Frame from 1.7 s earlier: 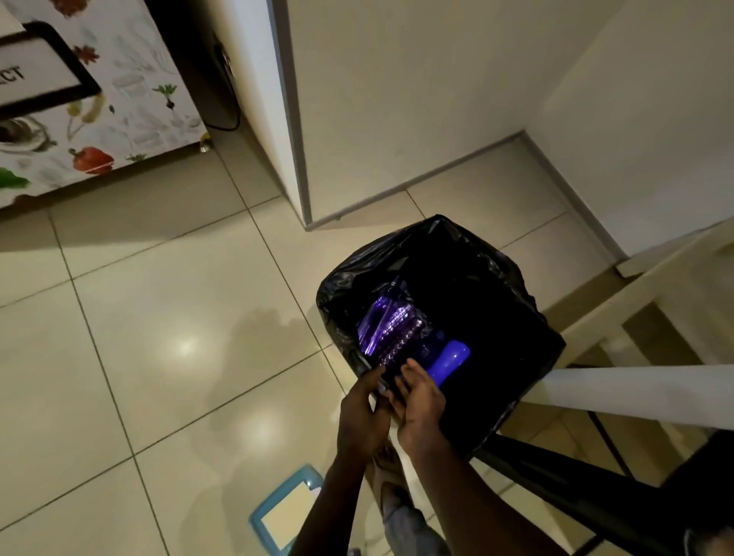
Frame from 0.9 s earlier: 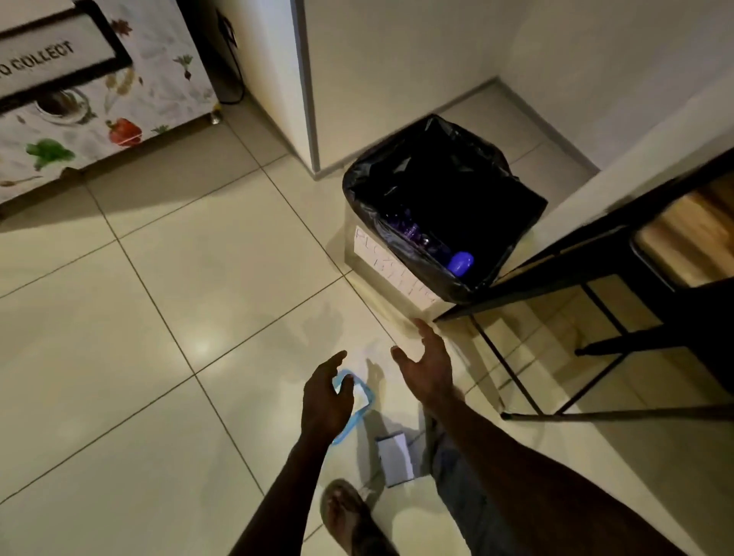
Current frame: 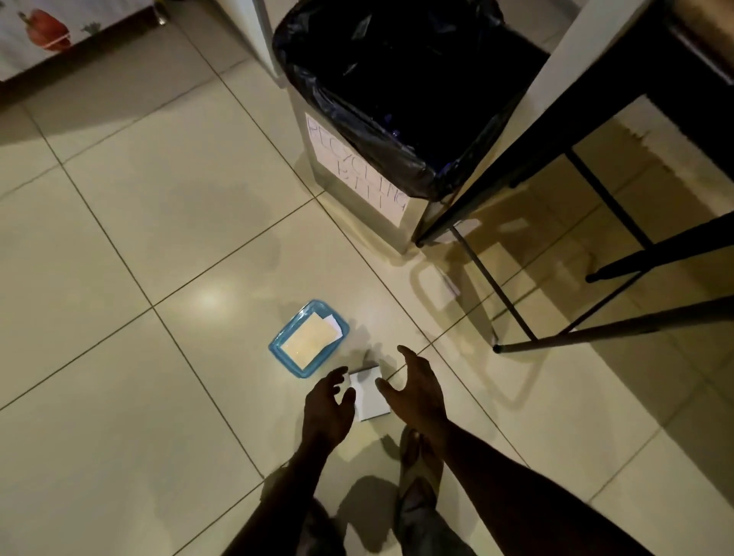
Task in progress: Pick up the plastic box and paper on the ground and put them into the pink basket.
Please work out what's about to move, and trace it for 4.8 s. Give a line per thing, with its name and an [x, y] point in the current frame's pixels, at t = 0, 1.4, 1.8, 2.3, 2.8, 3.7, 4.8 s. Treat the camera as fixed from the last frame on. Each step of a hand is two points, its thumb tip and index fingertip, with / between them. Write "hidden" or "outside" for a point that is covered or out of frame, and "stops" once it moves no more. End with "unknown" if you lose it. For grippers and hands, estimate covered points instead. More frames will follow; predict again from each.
yellow and white papers marked ALPHA: [311, 339] [318, 348] [311, 352] [300, 347] [288, 359] [291, 363] [306, 355]
small white and blue box: [369, 393] [369, 393] [369, 393] [354, 397] [345, 361] [317, 337] [321, 342]
left hand: [353, 389]/[344, 368] [317, 349]/[297, 326] [316, 346]/[309, 336] [301, 338]/[296, 336] [287, 352]/[283, 350] [287, 355]/[286, 360] [299, 350]/[304, 355]
right hand: [373, 379]/[398, 347] [336, 353]/[350, 341] [340, 343]/[351, 333] [321, 391]/[347, 356] [316, 362]/[344, 327] [311, 337]/[329, 325] [299, 348]/[329, 324]

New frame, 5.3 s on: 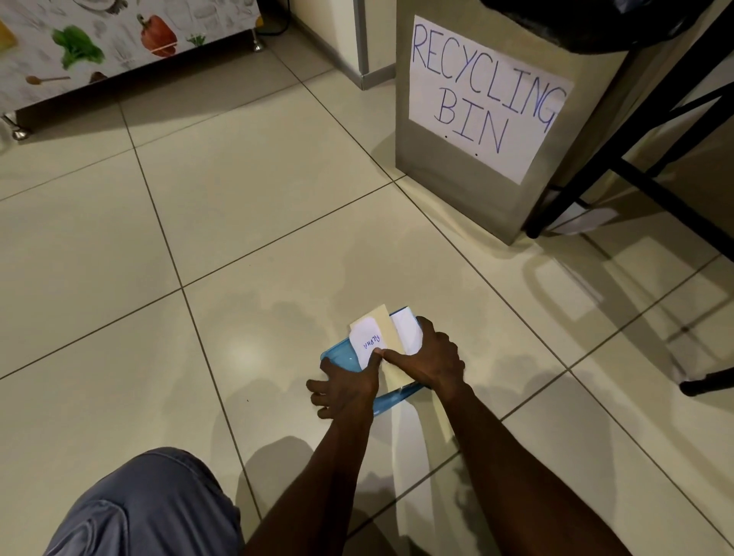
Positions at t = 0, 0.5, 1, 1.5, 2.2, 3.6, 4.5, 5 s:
shallow blue plastic container: [373, 367] [376, 361] [399, 346] hidden hidden hidden hidden hidden
yellow and white papers marked ALPHA: [377, 342] [377, 341] [402, 340] hidden hidden hidden hidden hidden
small white and blue box: [405, 334] [407, 330] [448, 329] hidden hidden hidden hidden hidden
left hand: [380, 352]/[328, 362] [379, 348]/[322, 350] [407, 346]/[329, 335] unknown
right hand: [376, 352]/[416, 321] [381, 350]/[420, 317] [412, 351]/[457, 310] unknown

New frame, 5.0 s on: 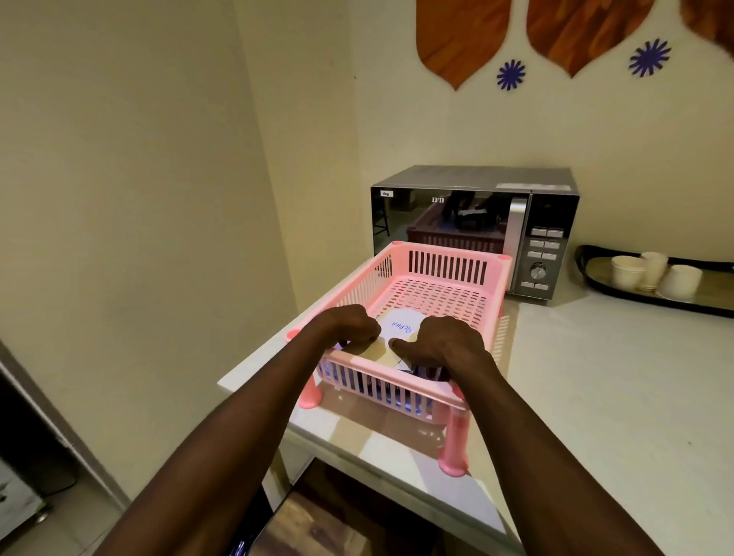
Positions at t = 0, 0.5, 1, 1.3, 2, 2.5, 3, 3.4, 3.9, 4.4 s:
shallow blue plastic container: [384, 369] [397, 360] stops
yellow and white papers marked ALPHA: [393, 334] [396, 305] [411, 273] [422, 273] [418, 298] [418, 288] [450, 249] [441, 282] [439, 288] [435, 295]
small white and blue box: [405, 347] [392, 355] [425, 319] [422, 321] [417, 324] [414, 318] [422, 312] stops
left hand: [366, 334]/[361, 339] [380, 300]/[368, 299] [399, 284]/[376, 272] [418, 279]/[391, 270] [419, 294]/[401, 302] [407, 281]/[386, 291] [427, 303]/[392, 294] [426, 302]/[392, 291] [425, 299]/[398, 285] [425, 302]/[400, 287]
right hand: [391, 339]/[420, 342] [406, 309]/[423, 318] [432, 269]/[438, 257] [444, 270]/[440, 253] [432, 290]/[424, 284] [429, 278]/[425, 267] [465, 244]/[468, 232] [450, 270]/[444, 256] [445, 281]/[440, 264] [431, 297]/[423, 278]

